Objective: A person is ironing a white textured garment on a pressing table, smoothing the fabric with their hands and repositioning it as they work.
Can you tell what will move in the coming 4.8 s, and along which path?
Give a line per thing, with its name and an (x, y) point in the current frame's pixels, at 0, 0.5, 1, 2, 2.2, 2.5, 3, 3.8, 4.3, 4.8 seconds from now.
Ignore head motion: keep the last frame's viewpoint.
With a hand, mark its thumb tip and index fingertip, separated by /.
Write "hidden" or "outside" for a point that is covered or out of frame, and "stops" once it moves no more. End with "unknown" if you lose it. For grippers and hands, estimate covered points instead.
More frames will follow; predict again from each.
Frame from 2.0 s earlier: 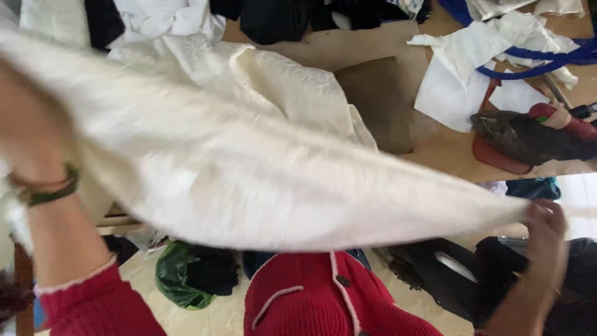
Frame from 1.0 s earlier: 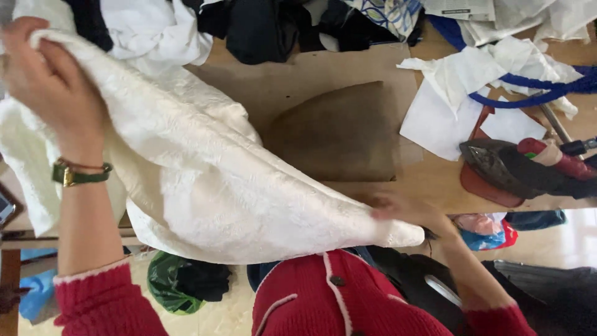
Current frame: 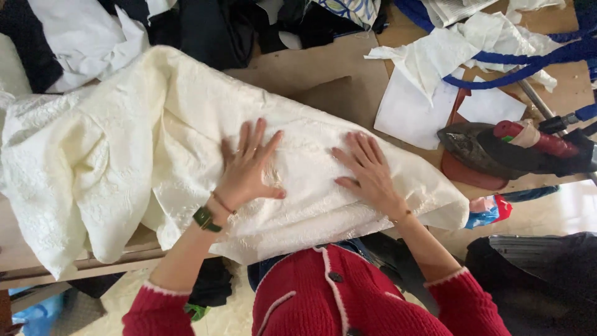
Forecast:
white textured garment: (201, 159) (204, 157) (198, 160) (202, 158) (196, 161) (187, 157) (187, 161) (189, 164) (186, 163) (185, 159)
steam iron with red handle: (506, 149) (506, 149) (506, 149) (504, 147) (503, 148) (494, 166) (392, 181) (314, 150) (316, 152) (354, 173)
left hand: (284, 197)/(280, 132) (327, 181)/(330, 142) (310, 143)/(306, 117) (296, 197)/(279, 168) (277, 183)/(258, 161) (257, 169)/(244, 148) (207, 59)/(188, 55) (196, 52)/(191, 49) (189, 50)/(168, 42) (176, 47)/(167, 50)
right hand: (336, 182)/(334, 151) (317, 169)/(318, 141) (319, 162)/(320, 136) (518, 146)/(539, 127) (515, 148)/(531, 119) (512, 161)/(527, 128) (376, 163)/(406, 134) (300, 132)/(323, 128) (301, 137)/(327, 129) (345, 166)/(371, 152)

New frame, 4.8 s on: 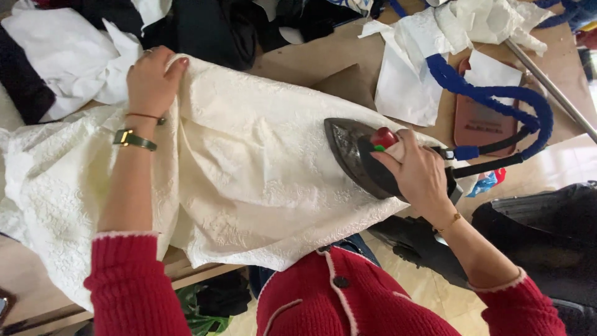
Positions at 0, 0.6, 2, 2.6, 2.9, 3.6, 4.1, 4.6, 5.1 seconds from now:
steam iron with red handle: (384, 159) (324, 135) (325, 134) (398, 164) (379, 143) (348, 135) (346, 137) (339, 136) (340, 134)
left hand: (182, 59)/(171, 64) (174, 59)/(145, 74) (178, 65)/(152, 74) (176, 65)/(161, 66) (202, 63)/(180, 59) stops
right hand: (375, 153)/(399, 136) (301, 123)/(328, 112) (306, 129)/(324, 102) (389, 162)/(407, 144) (363, 138)/(386, 122) (331, 125)/(358, 118) (321, 122)/(347, 112) (317, 123)/(342, 107) (317, 123)/(344, 108)

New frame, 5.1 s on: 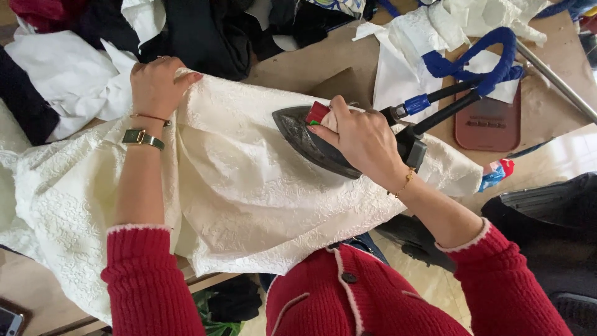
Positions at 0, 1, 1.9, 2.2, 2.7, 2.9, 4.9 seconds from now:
white textured garment: (207, 182) (244, 180) (254, 190) (245, 206) (240, 206) (234, 205) (224, 205)
steam iron with red handle: (336, 138) (505, 140) (529, 111) stops
left hand: (202, 76)/(180, 75) (265, 85)/(254, 80) (187, 121)/(139, 117) (136, 141)/(98, 138) (147, 137)/(113, 127) (148, 135)/(118, 126) outside/(7, 163)
right hand: (313, 128)/(339, 112) (521, 100)/(521, 107) (430, 146)/(439, 151) (457, 148)/(468, 150) (481, 152)/(487, 156) (481, 154)/(485, 159) (482, 106)/(486, 103)

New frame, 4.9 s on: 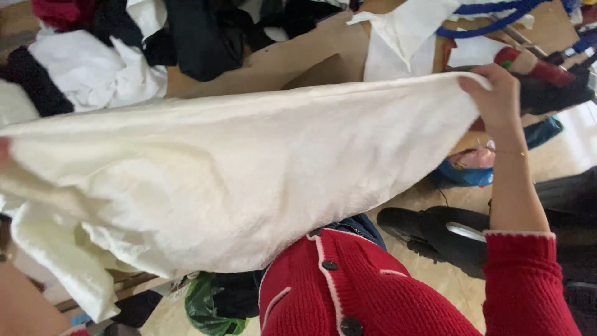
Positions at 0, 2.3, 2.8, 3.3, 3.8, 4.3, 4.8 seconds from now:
white textured garment: (219, 177) (268, 140) (262, 126) (285, 95) (267, 107) (283, 68) (355, 53)
left hand: (22, 117)/(28, 138) (172, 95)/(165, 76) (280, 78)/(270, 44) (324, 150)/(315, 151) (344, 133)/(350, 101) (351, 119)/(339, 78) (351, 124)/(348, 87)
right hand: (470, 80)/(475, 77) (465, 214)/(459, 214) (442, 168)/(451, 162) (374, 125)/(376, 121) (350, 129)/(370, 110) (338, 148)/(338, 117) (383, 171)/(381, 149)

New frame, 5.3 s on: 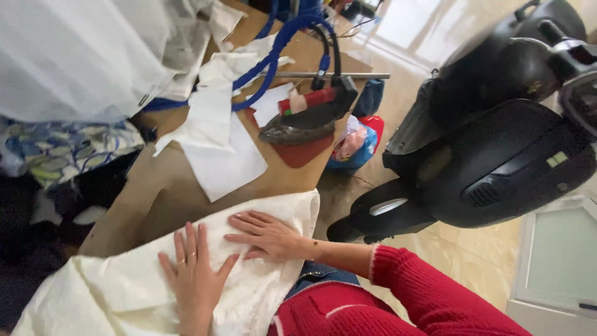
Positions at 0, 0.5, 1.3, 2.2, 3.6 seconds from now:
white textured garment: (154, 285) (154, 285) outside outside outside
steam iron with red handle: (306, 121) (306, 121) (282, 155) (197, 276) (296, 139)
left hand: (233, 261)/(199, 230) (254, 292)/(231, 260) outside/(204, 320) (10, 335)/(39, 329) outside
right hand: (248, 260)/(230, 236) (311, 126)/(307, 95) (278, 151)/(279, 131) (187, 271)/(189, 242) (277, 125)/(285, 109)

